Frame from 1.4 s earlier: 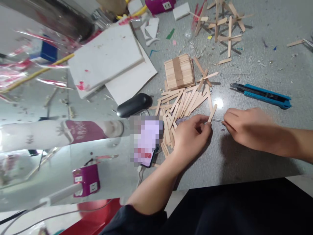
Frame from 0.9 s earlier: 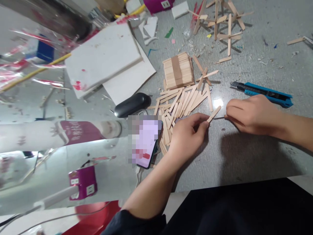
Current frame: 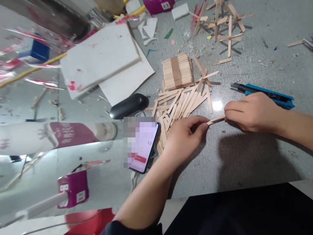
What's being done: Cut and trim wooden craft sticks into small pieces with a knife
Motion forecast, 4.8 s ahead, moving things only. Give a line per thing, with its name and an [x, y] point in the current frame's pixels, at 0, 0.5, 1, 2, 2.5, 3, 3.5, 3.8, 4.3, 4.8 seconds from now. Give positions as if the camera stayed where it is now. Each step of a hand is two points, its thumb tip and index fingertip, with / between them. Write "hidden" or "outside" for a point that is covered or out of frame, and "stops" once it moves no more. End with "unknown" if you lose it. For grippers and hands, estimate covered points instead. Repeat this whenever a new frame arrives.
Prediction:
thin metal tool: [223, 120] hidden hidden hidden hidden [224, 121] [224, 122] [224, 121] [225, 118] [226, 114]
left hand: [204, 124]/[210, 124] [205, 124]/[210, 125] [205, 124]/[207, 128] [205, 124]/[207, 127] [206, 123]/[208, 128] [206, 124]/[205, 128] [206, 124]/[206, 128] [206, 124]/[205, 129] [207, 125]/[205, 130] [207, 124]/[206, 127]
right hand: [230, 113]/[229, 118] [229, 115]/[228, 118] [232, 114]/[228, 119] [237, 113]/[233, 118] [235, 112]/[233, 115] [231, 118]/[231, 119] [231, 116]/[231, 119] [232, 116]/[231, 119] [235, 115]/[236, 120] [232, 116]/[233, 118]

